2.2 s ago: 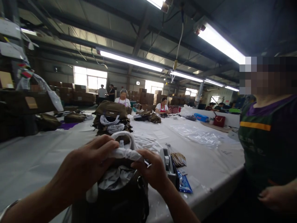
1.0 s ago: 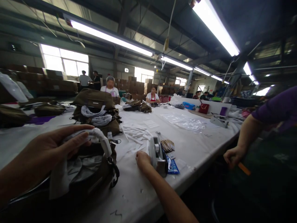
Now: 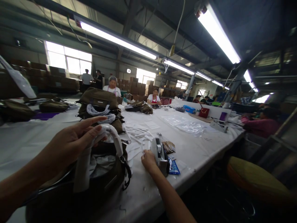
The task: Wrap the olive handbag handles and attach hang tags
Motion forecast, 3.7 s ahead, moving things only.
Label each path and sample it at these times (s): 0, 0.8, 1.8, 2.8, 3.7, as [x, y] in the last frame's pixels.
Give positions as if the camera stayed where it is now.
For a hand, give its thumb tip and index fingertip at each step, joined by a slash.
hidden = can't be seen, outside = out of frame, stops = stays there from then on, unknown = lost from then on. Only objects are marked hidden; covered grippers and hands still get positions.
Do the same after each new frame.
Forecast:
olive handbag: [86, 186] [112, 193] [97, 203] [105, 202] hidden
white rounded paper tag: [143, 155] [119, 138] [116, 149] [118, 144] hidden
left hand: [106, 127]/[106, 120] [123, 141]/[120, 125] [116, 136]/[117, 135] [114, 140]/[121, 133] unknown
right hand: [140, 153]/[142, 153] [128, 150]/[122, 167] [126, 167]/[118, 144] [117, 147]/[114, 155] [149, 160]/[144, 156]

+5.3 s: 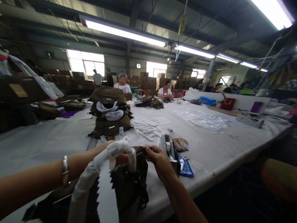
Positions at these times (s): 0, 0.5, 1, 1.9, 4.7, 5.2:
olive handbag: [104, 189] [103, 189] [108, 183] [111, 181] [94, 171] [94, 171]
right hand: [146, 147]/[144, 149] [148, 148]/[149, 148] [148, 147]/[150, 146] [148, 149]/[150, 149] [140, 191]/[137, 180] [158, 174]/[159, 174]

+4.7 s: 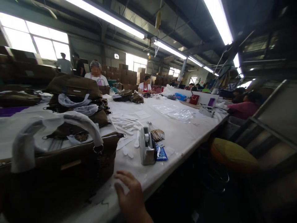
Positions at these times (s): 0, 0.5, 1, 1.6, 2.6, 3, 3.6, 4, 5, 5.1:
small clear plastic film: hidden [138, 163] [120, 174] [111, 176] [111, 156] [109, 155] [104, 156] [102, 153] [112, 160] [111, 161]
right hand: [118, 184]/[115, 174] [138, 164]/[138, 165] [126, 172]/[121, 176] [119, 183]/[115, 174] [116, 154]/[111, 155] [114, 153]/[110, 154] [110, 155]/[105, 156] [109, 155]/[105, 155] [115, 159]/[114, 159] [113, 161]/[113, 159]

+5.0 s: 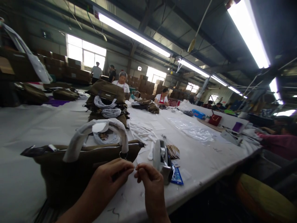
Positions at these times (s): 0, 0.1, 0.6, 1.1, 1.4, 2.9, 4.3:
small clear plastic film: [135, 168] [134, 169] [131, 171] [130, 173] hidden hidden hidden
left hand: [131, 170]/[134, 171] [131, 170]/[134, 172] [128, 172]/[130, 175] [130, 175]/[131, 174] [117, 178]/[119, 169] unknown
right hand: [138, 168]/[137, 168] [136, 169]/[135, 167] [134, 171]/[131, 174] [131, 175]/[129, 174] [138, 180]/[134, 182] [130, 139]/[132, 139] [145, 188]/[139, 184]

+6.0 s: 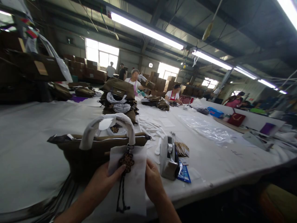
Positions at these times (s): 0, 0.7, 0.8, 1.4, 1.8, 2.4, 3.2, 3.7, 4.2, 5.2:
olive handbag: [100, 156] [100, 155] [100, 156] [99, 156] [97, 155] [96, 157] [95, 156] stops
white wrapping sheet: [128, 183] [123, 160] [121, 162] [121, 163] [112, 182] [113, 179] [116, 175] [116, 175] [114, 180] [114, 176]
piece of clear tape: hidden hidden hidden hidden hidden hidden [174, 152] [169, 173] [133, 169] [128, 166]
left hand: [127, 163]/[128, 161] [120, 158]/[120, 152] [119, 157]/[116, 154] [118, 171]/[122, 160] [111, 164]/[112, 160] [122, 169]/[121, 160] [121, 168]/[120, 160] [121, 166]/[120, 160] [121, 167]/[120, 160] [120, 164]/[121, 159]

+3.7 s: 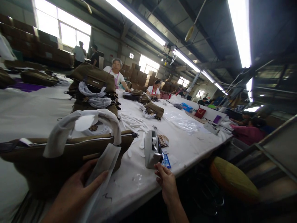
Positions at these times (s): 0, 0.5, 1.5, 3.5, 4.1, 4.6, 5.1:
white wrapping sheet: [100, 180] [98, 184] [98, 180] [97, 187] [100, 184] [98, 187] [101, 187]
piece of clear tape: [155, 164] [123, 169] [114, 166] hidden hidden hidden hidden
piece of clear tape: hidden hidden hidden [152, 168] [96, 197] [104, 195] hidden
left hand: [106, 168]/[103, 162] [106, 169]/[103, 161] [106, 167]/[104, 161] [95, 187]/[95, 181] [96, 197]/[97, 185] [92, 195]/[97, 180] [98, 195]/[95, 172]
right hand: [159, 163]/[157, 164] [126, 167]/[123, 174] [117, 163]/[112, 177] [153, 165]/[151, 167] [96, 192]/[96, 208] [106, 189]/[108, 198] [103, 189]/[103, 176]

